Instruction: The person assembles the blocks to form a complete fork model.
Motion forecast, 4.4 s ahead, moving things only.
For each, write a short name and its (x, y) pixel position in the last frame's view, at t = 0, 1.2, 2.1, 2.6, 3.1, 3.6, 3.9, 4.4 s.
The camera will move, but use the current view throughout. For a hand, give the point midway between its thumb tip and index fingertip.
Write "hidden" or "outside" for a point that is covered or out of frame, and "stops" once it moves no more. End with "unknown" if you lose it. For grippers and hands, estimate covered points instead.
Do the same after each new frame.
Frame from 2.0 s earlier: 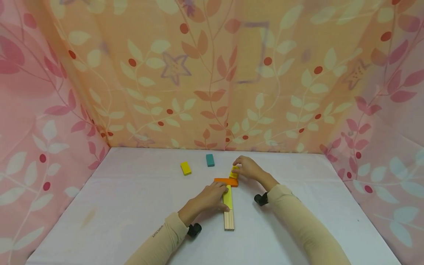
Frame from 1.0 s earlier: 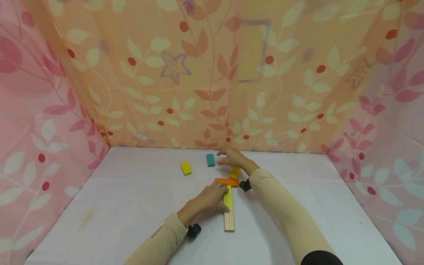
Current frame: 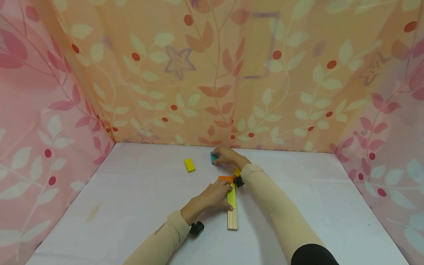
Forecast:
teal rectangular block: (214, 158) (216, 156) (222, 155) (226, 158) (228, 161) (228, 166) stops
right hand: (212, 159) (214, 157) (219, 156) (222, 159) (225, 162) (226, 166) stops

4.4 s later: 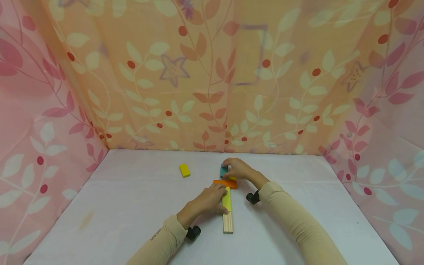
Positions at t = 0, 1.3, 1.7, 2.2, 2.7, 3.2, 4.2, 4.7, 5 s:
left hand: (227, 205) (228, 205) (227, 205) (228, 205) (228, 205) (228, 205) (205, 181) (193, 171) (189, 168)
right hand: (221, 173) (221, 176) (222, 175) (222, 176) (223, 177) (225, 180) (222, 192) stops

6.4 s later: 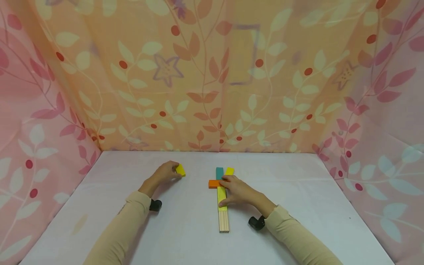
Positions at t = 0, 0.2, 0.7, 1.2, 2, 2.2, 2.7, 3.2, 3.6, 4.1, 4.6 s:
small yellow block: (180, 171) (180, 170) (180, 170) (180, 170) (182, 170) (184, 169) (194, 170) (200, 170) (205, 169) (208, 170) (210, 172)
left hand: (178, 172) (178, 172) (178, 171) (178, 171) (180, 171) (182, 170) (193, 170) (200, 170) (204, 170) (207, 172) (210, 173)

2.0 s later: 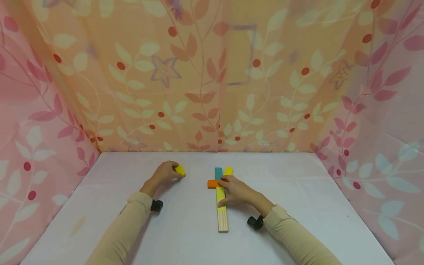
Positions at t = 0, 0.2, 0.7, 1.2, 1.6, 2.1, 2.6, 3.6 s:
small yellow block: (180, 171) (182, 170) (192, 170) (199, 170) (203, 169) (207, 170) (209, 172) (209, 173)
left hand: (179, 171) (181, 171) (191, 171) (198, 171) (202, 171) (206, 172) (209, 174) (208, 175)

